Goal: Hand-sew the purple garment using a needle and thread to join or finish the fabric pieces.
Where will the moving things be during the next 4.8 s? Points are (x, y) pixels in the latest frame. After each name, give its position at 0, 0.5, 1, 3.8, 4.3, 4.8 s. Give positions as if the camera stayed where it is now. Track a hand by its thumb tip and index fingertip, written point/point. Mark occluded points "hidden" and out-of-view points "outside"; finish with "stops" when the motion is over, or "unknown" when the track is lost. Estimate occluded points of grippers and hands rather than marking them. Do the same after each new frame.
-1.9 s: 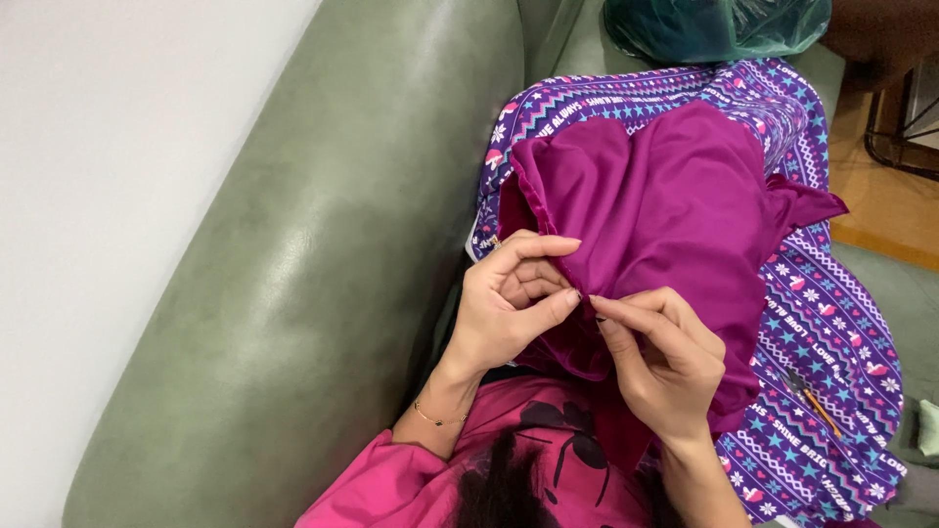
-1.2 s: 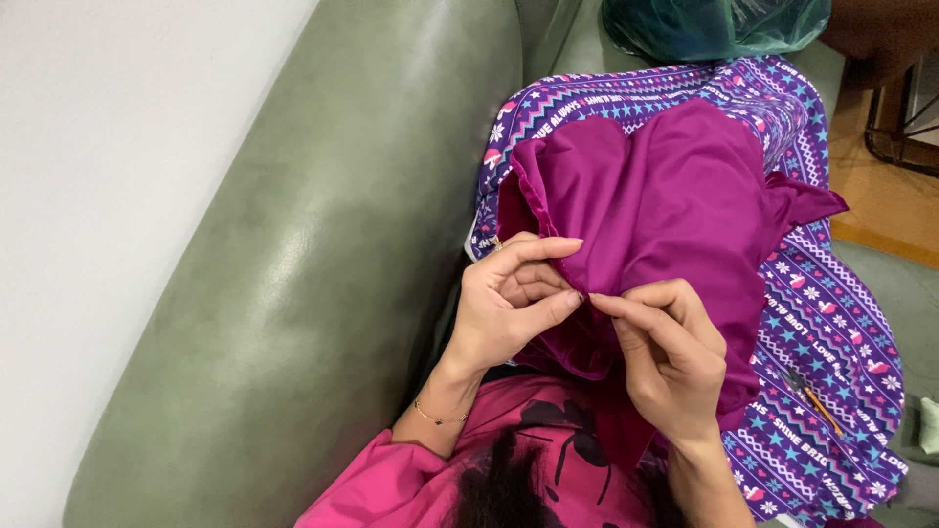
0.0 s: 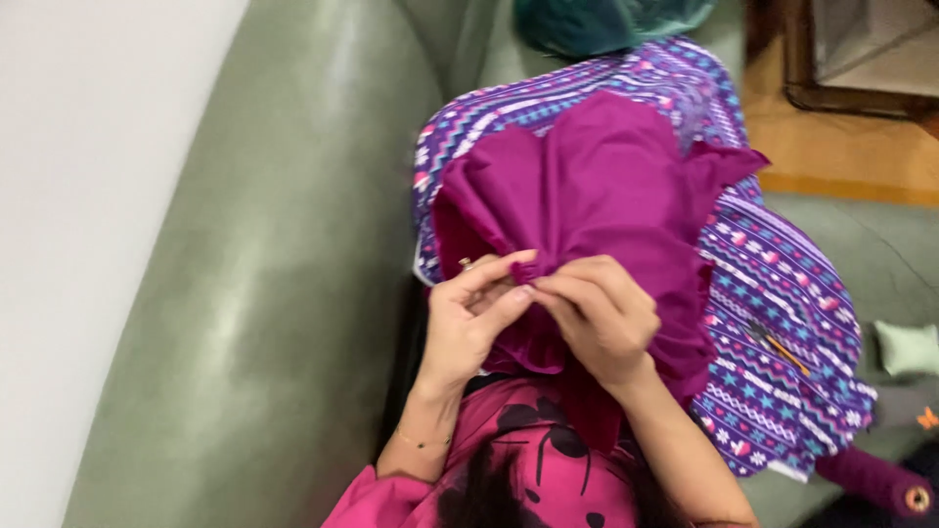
purple velvet garment with satin lining: (590, 235) (591, 228) (622, 223) (607, 276) (595, 273) (584, 280)
sewing needle with thread: (530, 283) hidden hidden hidden hidden (567, 233)
left hand: (533, 291)/(527, 252) (497, 278)/(499, 255) (525, 271)/(534, 250) (538, 281)/(537, 260) (532, 281)/(533, 260) (542, 259)/(545, 240)
right hand: (534, 277)/(540, 279) (533, 277)/(535, 258) (551, 270)/(554, 261) unknown

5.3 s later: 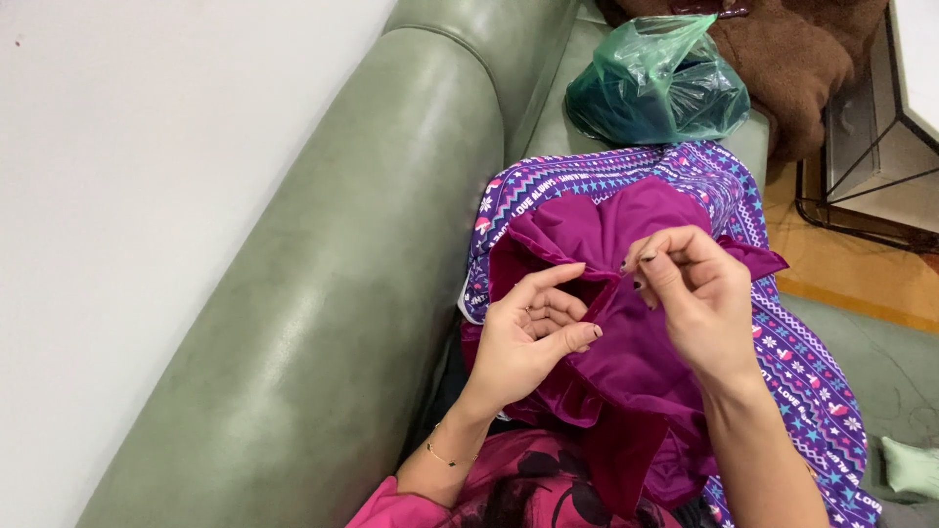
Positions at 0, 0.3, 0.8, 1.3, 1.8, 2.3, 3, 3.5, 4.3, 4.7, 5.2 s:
purple velvet garment with satin lining: (616, 323) (621, 320) (620, 316) (620, 309) (619, 309) (616, 301) (625, 296) (624, 290) stops
sewing needle with thread: (628, 264) (651, 240) (646, 242) (624, 247) (628, 245) (626, 262) (659, 264) (591, 314) (579, 322) stops
left hand: (595, 331)/(580, 268) (599, 345)/(574, 291) (596, 335)/(568, 303) (608, 329)/(597, 312) (608, 334)/(613, 282) (619, 316)/(614, 302) (611, 325)/(596, 274) (571, 313)/(567, 266) (570, 322)/(570, 283) stops
right hand: (644, 248)/(642, 258) (668, 226)/(666, 231) (658, 235)/(676, 230) (644, 234)/(654, 237) (653, 232)/(666, 232) (645, 250)/(652, 257) (682, 260)/(679, 261) (599, 333)/(603, 312) (601, 347)/(592, 323) stops

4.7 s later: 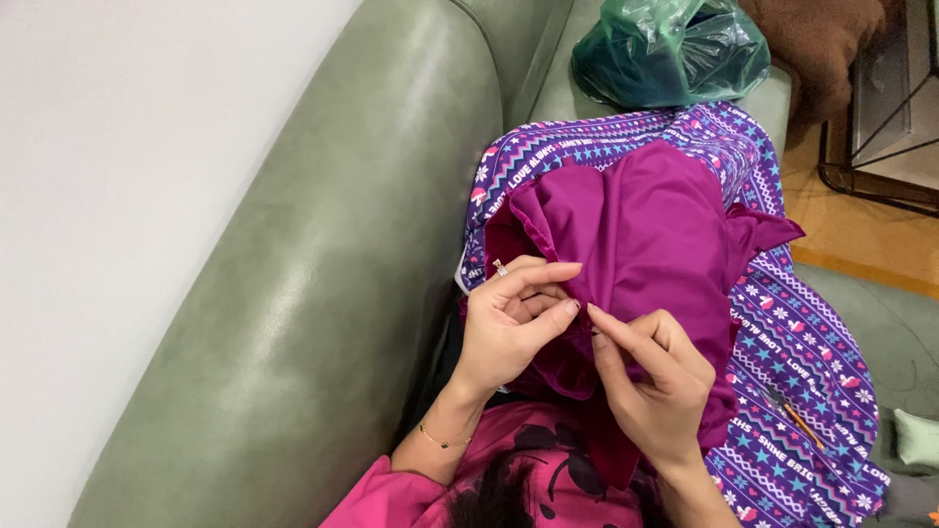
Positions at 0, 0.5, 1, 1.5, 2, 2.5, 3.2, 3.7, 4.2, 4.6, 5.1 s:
left hand: (576, 308)/(577, 269) (575, 309)/(575, 268) (578, 312)/(578, 270) (577, 308)/(573, 270) (576, 310)/(576, 270) (579, 308)/(575, 269) (581, 312)/(575, 254) (561, 284)/(557, 251) (563, 298)/(557, 263) (567, 297)/(559, 268) (568, 308)/(563, 263)

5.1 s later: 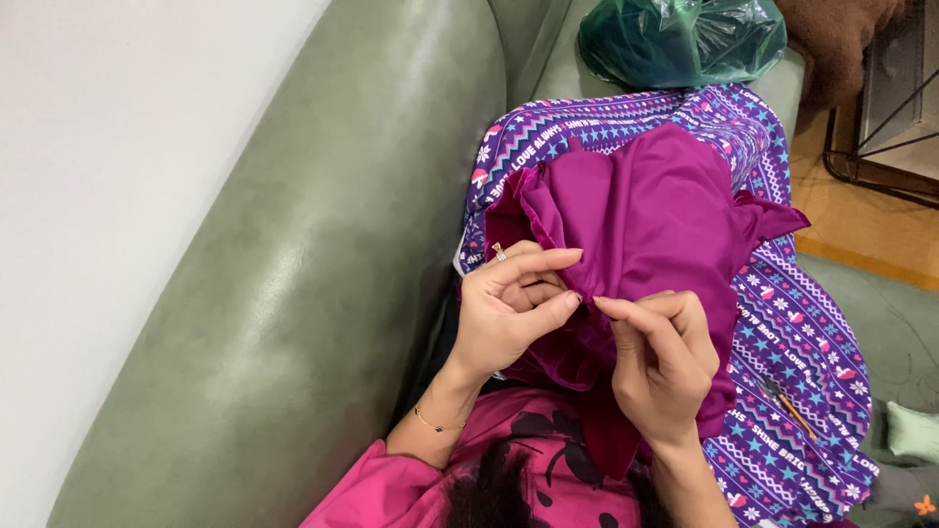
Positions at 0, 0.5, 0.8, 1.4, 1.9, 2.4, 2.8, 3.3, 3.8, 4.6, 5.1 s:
sewing needle with thread: (590, 299) (586, 299) (590, 301) (595, 284) (621, 259) (631, 237) (630, 240) (648, 253) (600, 289) (582, 293) (581, 294)
left hand: (577, 300)/(575, 253) (576, 300)/(572, 256) (581, 303)/(581, 254) (589, 286)/(599, 251) (611, 317)/(617, 260) (618, 328)/(610, 236) (619, 328)/(606, 218) (626, 327)/(610, 218) (580, 290)/(580, 247) (571, 292)/(572, 246) (573, 293)/(571, 252)
right hand: (618, 309)/(606, 298) (599, 312)/(602, 301) (601, 303)/(604, 303) (602, 284)/(604, 284) (621, 258)/(623, 263) (639, 233)/(646, 229) (644, 232)/(653, 227) (662, 243)/(670, 244) (604, 307)/(610, 287) (606, 317)/(596, 295) (594, 316)/(595, 295)

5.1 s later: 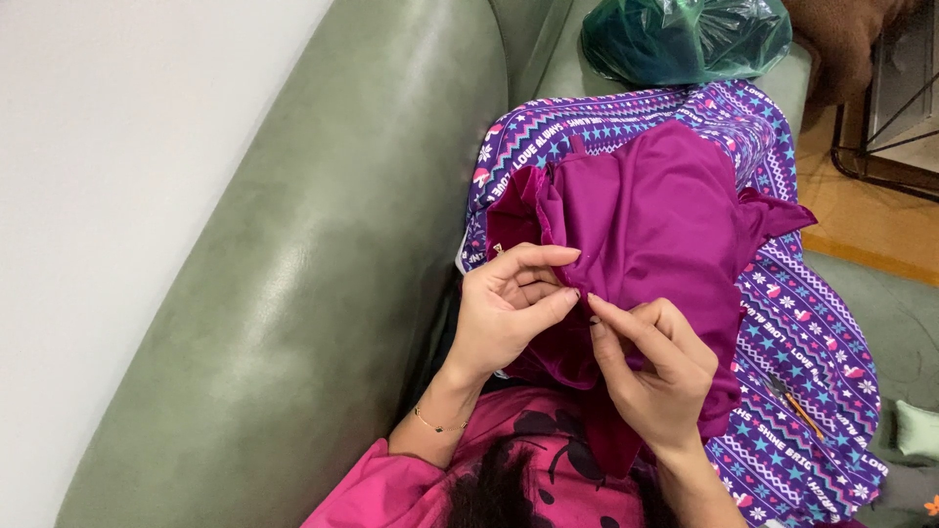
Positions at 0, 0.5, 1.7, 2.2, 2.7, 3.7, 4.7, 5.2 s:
purple velvet garment with satin lining: (640, 260) (639, 261) (641, 262) (641, 263) (634, 263) (628, 279) (628, 285) (639, 276)
sewing needle with thread: (584, 296) (585, 302) (587, 307) (587, 296) (589, 293) (634, 194) (635, 171) hidden
left hand: (576, 295)/(574, 254) (575, 303)/(574, 249) (580, 308)/(578, 254) (583, 301)/(580, 251) (581, 292)/(586, 246) (627, 291)/(609, 213) (617, 241)/(580, 146) (584, 129)/(573, 88)
right hand: (598, 318)/(599, 297) (600, 317)/(598, 302) (596, 316)/(600, 307) (600, 304)/(597, 299) (589, 286)/(600, 286) (638, 186)/(638, 194) (653, 179)/(642, 158) (620, 294)/(645, 238)

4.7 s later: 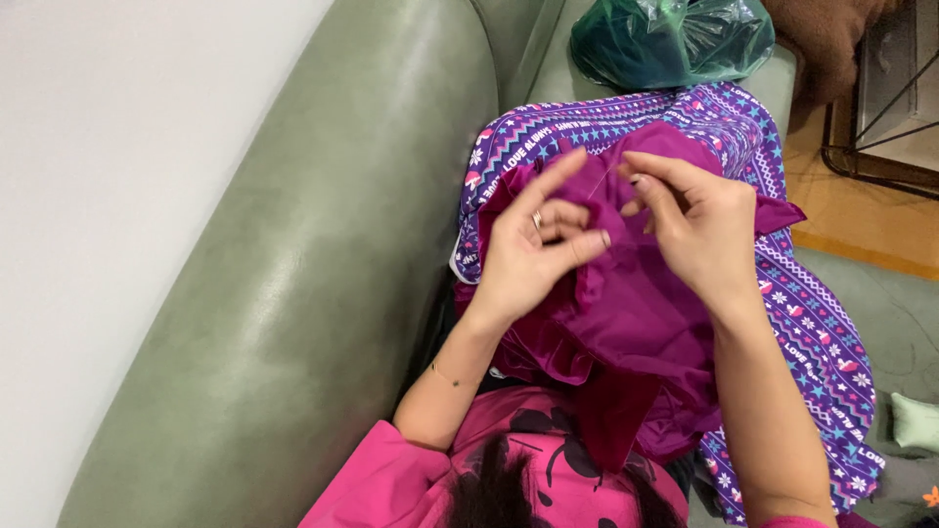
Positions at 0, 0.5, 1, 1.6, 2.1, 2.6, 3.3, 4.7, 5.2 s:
purple velvet garment with satin lining: (619, 279) (629, 269) (639, 291) (637, 301) (652, 311) (619, 297) (626, 301) (653, 291) (610, 306)
left hand: (608, 236)/(570, 146) (571, 128)/(559, 89) (571, 145)/(559, 110) (649, 277)/(638, 275) (497, 234)/(502, 257) (509, 231)/(505, 227) (652, 267)/(640, 252) (503, 142)/(524, 152) (541, 176)/(524, 180)
right hand: (641, 176)/(629, 156) (613, 289)/(635, 232) (827, 369)/(812, 328) (791, 317)/(767, 285) outside/(900, 476) (717, 290)/(718, 255) (681, 257)/(680, 248) (934, 389)/(909, 355) (694, 257)/(698, 252)

